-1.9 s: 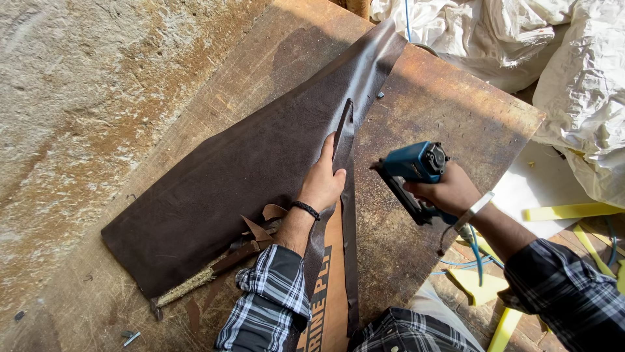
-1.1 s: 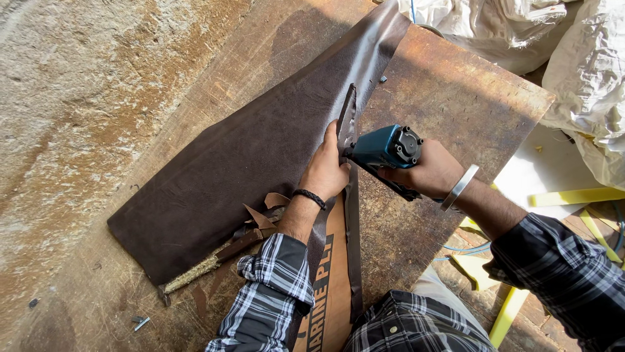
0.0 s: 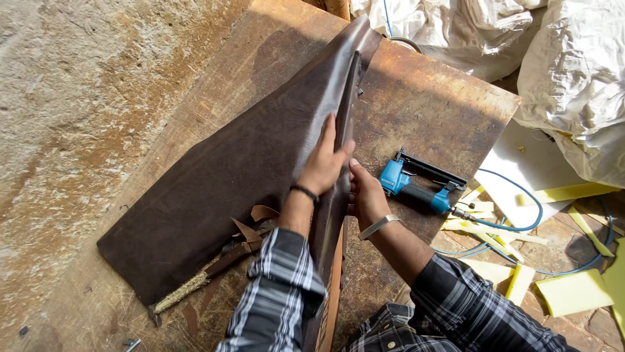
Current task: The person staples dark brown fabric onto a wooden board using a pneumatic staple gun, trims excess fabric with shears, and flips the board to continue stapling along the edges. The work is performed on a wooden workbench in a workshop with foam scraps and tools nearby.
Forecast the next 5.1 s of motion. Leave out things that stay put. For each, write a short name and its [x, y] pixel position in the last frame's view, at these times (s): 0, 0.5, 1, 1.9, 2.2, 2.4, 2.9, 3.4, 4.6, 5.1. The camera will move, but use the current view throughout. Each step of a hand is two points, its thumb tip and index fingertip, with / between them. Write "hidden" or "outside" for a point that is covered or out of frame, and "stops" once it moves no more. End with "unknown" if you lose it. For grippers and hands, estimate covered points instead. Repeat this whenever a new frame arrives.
blue pneumatic staple gun: [420, 186] [420, 186] [420, 186] [361, 135] [355, 141] [353, 152] [351, 251] [364, 190] [351, 243] [395, 205]
pointed plywood board covered in brown fabric: [337, 200] [338, 193] [322, 198] [310, 201] [312, 204] [314, 205] [307, 209] [314, 218] [301, 235] [316, 200]
left hand: [351, 140]/[330, 111] [340, 157]/[328, 127] [324, 181]/[300, 142] [309, 170]/[289, 130] [309, 174]/[290, 133] [312, 177]/[289, 130] [291, 209]/[290, 175] [315, 221]/[292, 177] [307, 294]/[276, 233] [317, 166]/[300, 123]
right hand: [353, 163]/[342, 181] [363, 157]/[348, 161] [330, 172]/[330, 190] [362, 157]/[360, 145] [356, 162]/[358, 153] [354, 174]/[353, 165] [364, 272]/[370, 265] [371, 212]/[370, 202] [361, 266]/[370, 257] [361, 218]/[366, 200]

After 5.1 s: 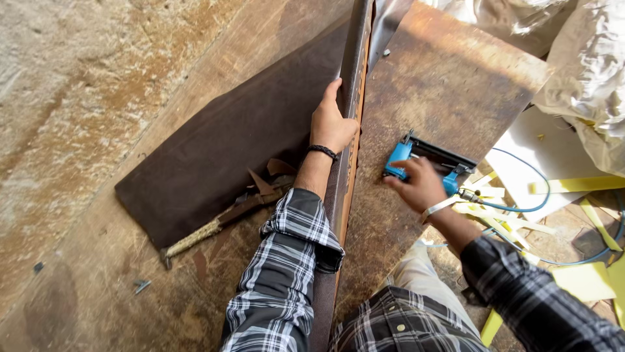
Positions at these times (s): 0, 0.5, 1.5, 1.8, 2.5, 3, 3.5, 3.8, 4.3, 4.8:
blue pneumatic staple gun: [425, 164] [389, 156] [389, 156] [418, 164] [401, 130] [388, 168] [415, 176] [394, 185] stops
pointed plywood board covered in brown fabric: [347, 156] [319, 162] [343, 167] [343, 172] [346, 178] [346, 186] [337, 200] [328, 216] [340, 220] [332, 198]
left hand: [350, 121]/[336, 77] [302, 191]/[306, 165] [339, 173]/[319, 125] [334, 172]/[319, 124] [338, 175]/[324, 124] [341, 186]/[326, 123] [335, 234]/[311, 192] [317, 245]/[312, 208] [365, 202]/[349, 158] [327, 217]/[307, 171]
right hand: [388, 179]/[393, 164] [341, 141]/[329, 149] [354, 160]/[364, 165] [418, 179]/[420, 149] [391, 146]/[394, 143] [383, 187]/[383, 177] [380, 188]/[387, 179] [349, 190]/[335, 196] [366, 198]/[355, 194] [338, 195]/[342, 200]

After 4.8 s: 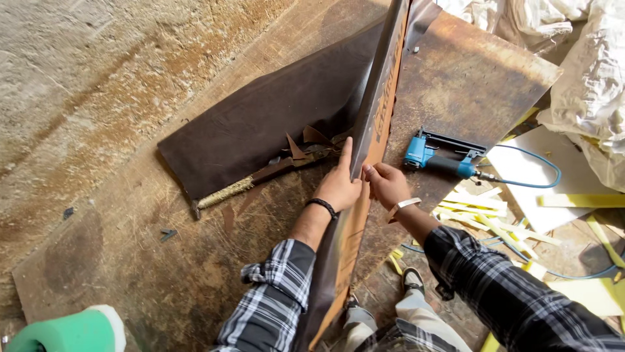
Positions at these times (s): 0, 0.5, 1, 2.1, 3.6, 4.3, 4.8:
blue pneumatic staple gun: [439, 156] [427, 154] [422, 160] [434, 166] [422, 158] [420, 154] [411, 189]
pointed plywood board covered in brown fabric: [363, 166] [369, 159] [377, 170] [377, 151] [374, 134] [387, 130] [388, 136]
left hand: [359, 178]/[344, 134] [352, 187]/[342, 140] [360, 192]/[351, 141] [369, 185]/[353, 147] [353, 191]/[344, 143] [360, 190]/[355, 139] [376, 209]/[354, 152]
right hand: [369, 167]/[372, 174] [419, 171]/[435, 147] [411, 179]/[412, 169] [379, 188]/[370, 202] [412, 178]/[417, 148] [410, 174]/[408, 160] [407, 212]/[407, 202]

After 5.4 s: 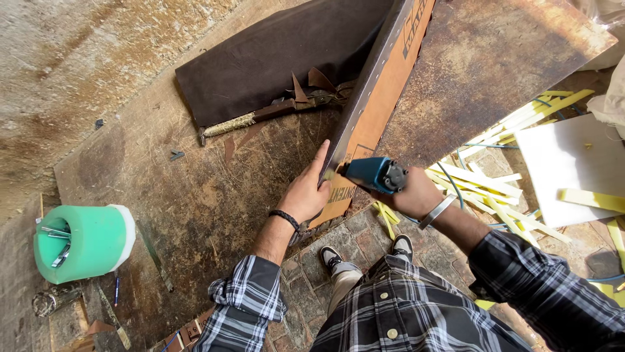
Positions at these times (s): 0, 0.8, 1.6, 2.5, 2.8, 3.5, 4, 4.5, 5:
blue pneumatic staple gun: [376, 176] [365, 192] [356, 225] [371, 198] [414, 161] [443, 115] hidden hidden hidden
pointed plywood board covered in brown fabric: [369, 103] [368, 107] [361, 120] [367, 118] [369, 109] [397, 91] [388, 142] stops
left hand: [328, 184]/[324, 139] [325, 167]/[326, 133] [325, 165]/[324, 138] [321, 165]/[324, 141] [326, 174]/[320, 143] [284, 234]/[288, 190] [274, 254]/[264, 224] [276, 277]/[292, 250] [258, 284]/[278, 261]
right hand: [376, 197]/[381, 185] [365, 212]/[375, 205] [356, 242]/[365, 232] [370, 217]/[370, 203] [406, 180]/[419, 172] [440, 118]/[447, 99] [438, 164]/[420, 168] [389, 199]/[383, 202] [393, 204]/[386, 206]

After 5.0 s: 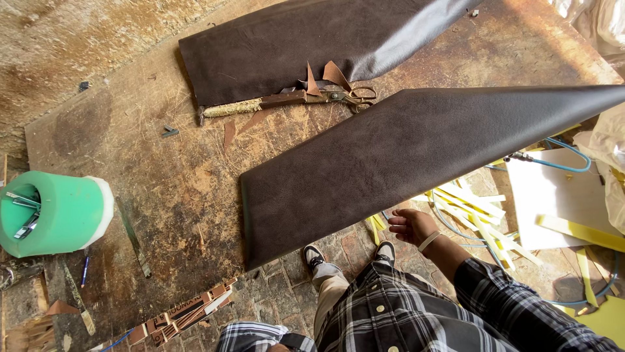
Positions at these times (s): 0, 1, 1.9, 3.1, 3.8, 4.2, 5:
pointed plywood board covered in brown fabric: [400, 152] [415, 173] [588, 302] outside outside outside outside
left hand: [349, 307]/[362, 279] [256, 211]/[260, 225] [451, 169]/[436, 174] outside/[574, 345] outside/[568, 343] [479, 302]/[480, 288] [421, 220]/[419, 209]
right hand: [400, 211]/[392, 212] [428, 193]/[421, 195] outside outside outside outside [531, 260]/[531, 261]

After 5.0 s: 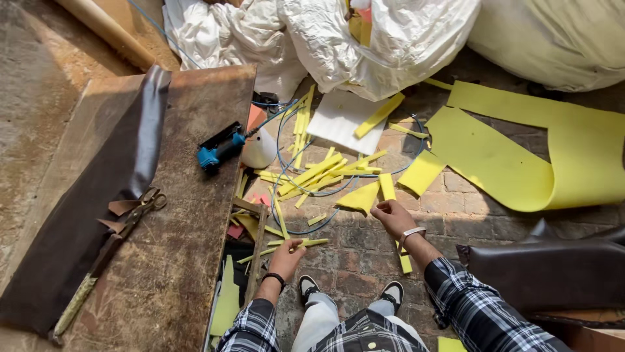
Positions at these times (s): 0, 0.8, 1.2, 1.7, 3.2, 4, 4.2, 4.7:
hammer with wrapped handle: [88, 284] [88, 284] [88, 284] [30, 319] outside outside outside outside
bunch of brown fabric scraps: [119, 215] [119, 215] [119, 215] [95, 257] outside outside outside outside
left hand: [303, 248]/[300, 241] outside [159, 346]/[158, 342] [137, 292]/[121, 281] [137, 326]/[133, 322] outside outside outside
right hand: [371, 210]/[379, 207] [198, 327]/[212, 308] [145, 272]/[156, 248] [150, 253]/[160, 227] [126, 321]/[136, 318] [157, 255]/[160, 247] [154, 261]/[159, 254] [160, 319]/[165, 310]

